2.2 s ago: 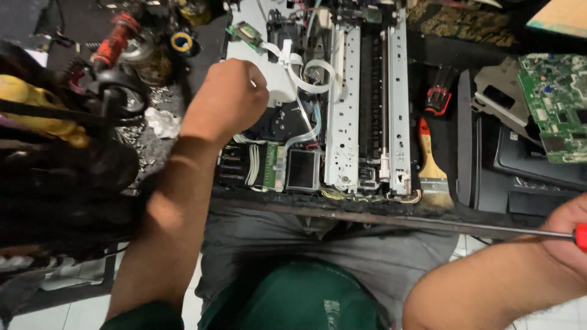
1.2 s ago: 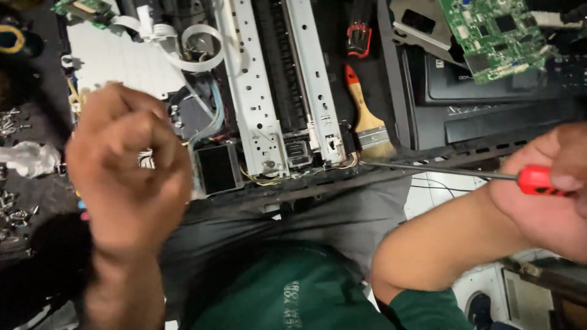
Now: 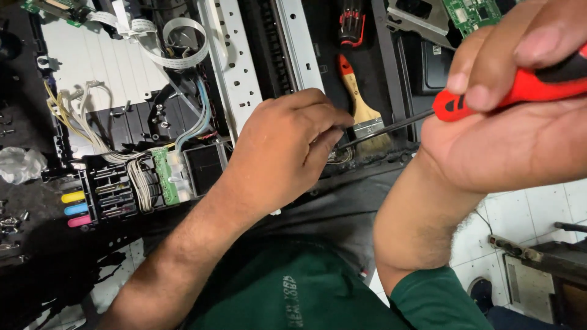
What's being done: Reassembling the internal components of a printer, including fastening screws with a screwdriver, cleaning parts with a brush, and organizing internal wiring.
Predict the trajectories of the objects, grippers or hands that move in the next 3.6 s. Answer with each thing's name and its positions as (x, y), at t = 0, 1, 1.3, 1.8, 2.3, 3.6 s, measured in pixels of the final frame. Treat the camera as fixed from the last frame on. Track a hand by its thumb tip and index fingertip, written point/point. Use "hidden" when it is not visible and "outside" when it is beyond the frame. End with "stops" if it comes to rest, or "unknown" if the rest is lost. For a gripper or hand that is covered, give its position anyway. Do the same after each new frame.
long red-handled screwdriver: (449, 106) (427, 147) (437, 136) (434, 122) (437, 122) (514, 141)
left hand: (333, 130)/(350, 122) (378, 150)/(399, 128) (388, 150)/(377, 148) (405, 151)/(398, 123) (402, 170)/(364, 144) (320, 156)/(324, 145)
right hand: outside/(535, 54) outside outside outside/(520, 40) outside/(527, 42) outside/(540, 106)

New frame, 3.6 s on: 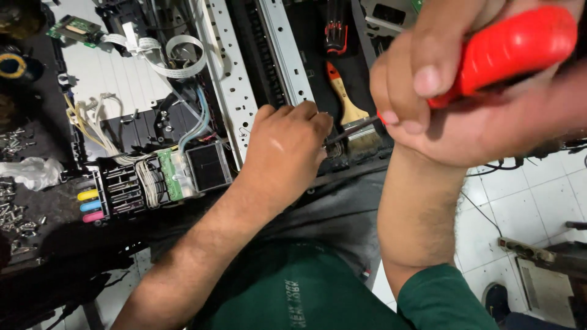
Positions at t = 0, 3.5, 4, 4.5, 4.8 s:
long red-handled screwdriver: (440, 96) outside outside outside outside
right hand: (548, 80)/(455, 66) outside outside outside outside

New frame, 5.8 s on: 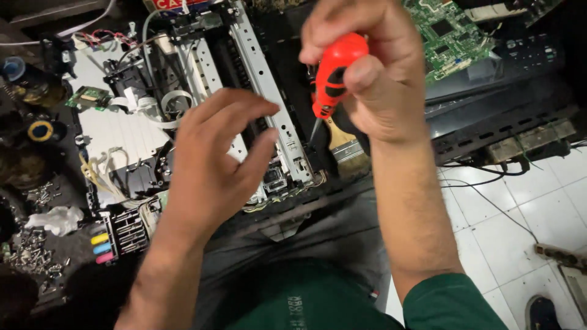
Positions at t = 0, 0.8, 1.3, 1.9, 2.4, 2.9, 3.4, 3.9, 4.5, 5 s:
long red-handled screwdriver: (327, 101) (321, 103) (318, 125) (314, 118) (335, 98) (389, 84) (385, 88) (382, 59) (343, 71) (362, 87)
left hand: (277, 129)/(277, 112) (260, 126)/(235, 74) (311, 200)/(298, 130) (318, 183)/(287, 118) (317, 139)/(310, 147) (337, 127)/(333, 129) (337, 125)/(311, 106) (340, 132)/(310, 140) (332, 131)/(325, 142) (338, 131)/(325, 110)
right hand: (358, 69)/(326, 42) (355, 79)/(318, 53) (366, 54)/(319, 86) (363, 62)/(321, 79) (366, 78)/(311, 95) (429, 49)/(364, 115) (400, 53)/(329, 73) (357, 103)/(354, 57) (320, 58)/(323, 48) (390, 25)/(284, 30)

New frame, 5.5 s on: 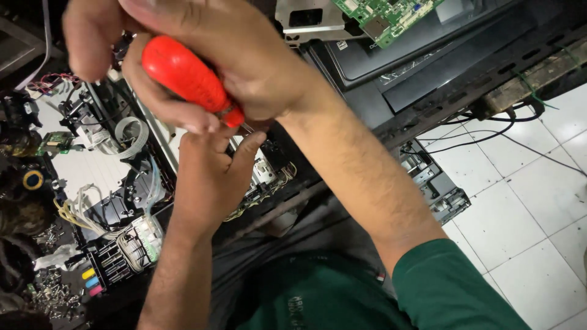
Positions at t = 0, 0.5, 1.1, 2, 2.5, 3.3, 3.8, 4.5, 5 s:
long red-handled screwdriver: (211, 96) (209, 84) (184, 60) (206, 89) (239, 86) (288, 82) (212, 60) (157, 45) (162, 60)
left hand: (265, 135)/(260, 120) (272, 123)/(256, 121) (265, 124)/(247, 123) (259, 131)/(265, 121) (256, 135)/(252, 119) (271, 155)/(259, 140) (100, 200)/(96, 195) (44, 284)/(41, 279) (66, 310)/(62, 308)
right hand: outside/(94, 78) outside/(92, 55) (124, 106)/(142, 66) (181, 9)/(140, 71) (210, 25)/(165, 14) outside unknown

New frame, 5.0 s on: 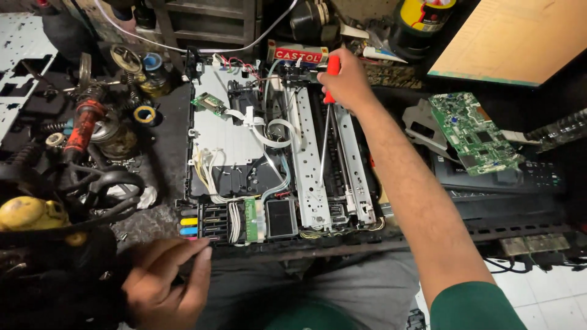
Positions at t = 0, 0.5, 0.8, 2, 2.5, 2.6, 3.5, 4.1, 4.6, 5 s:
long red-handled screwdriver: (329, 99) (324, 105) (324, 113) (329, 116) stops
left hand: (207, 243)/(206, 239) (224, 250)/(222, 247) (231, 256)/(228, 251) (368, 274)/(371, 234) (361, 237)/(365, 222) (354, 226)/(355, 219) (349, 231)/(354, 227) (352, 229)/(358, 229) (353, 230)/(359, 227) (360, 229)/(360, 225)
right hand: (321, 74)/(327, 59) (311, 83)/(316, 70) (313, 92)/(323, 66) (376, 209)/(376, 209) (376, 206)/(377, 209) (374, 206)/(376, 207) (374, 203)/(372, 204) (374, 204)/(382, 210) (373, 205)/(384, 209) (382, 198)/(389, 205)

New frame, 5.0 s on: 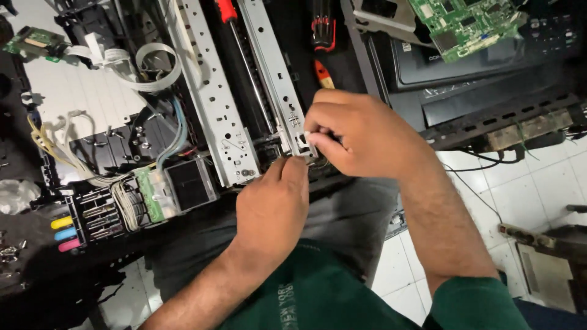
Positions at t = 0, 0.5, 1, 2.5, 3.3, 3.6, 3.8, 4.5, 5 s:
small white plastic clip: (306, 138) (258, 140) (123, 133) (111, 138) stops
left hand: (298, 174)/(297, 168) (232, 267)/(236, 251) (191, 262)/(194, 267) (216, 245)/(217, 243) (216, 245)/(219, 242) (216, 244)/(219, 241) (216, 245)/(217, 241) (210, 242)/(215, 238) (212, 242)/(216, 230)
right hand: (310, 133)/(319, 140) (248, 144)/(246, 140) (95, 139)/(109, 137) (364, 204)/(370, 184) (365, 220)/(360, 197) (369, 226)/(371, 204) (370, 232)/(360, 219) (419, 186)/(419, 186) (338, 130)/(345, 110)

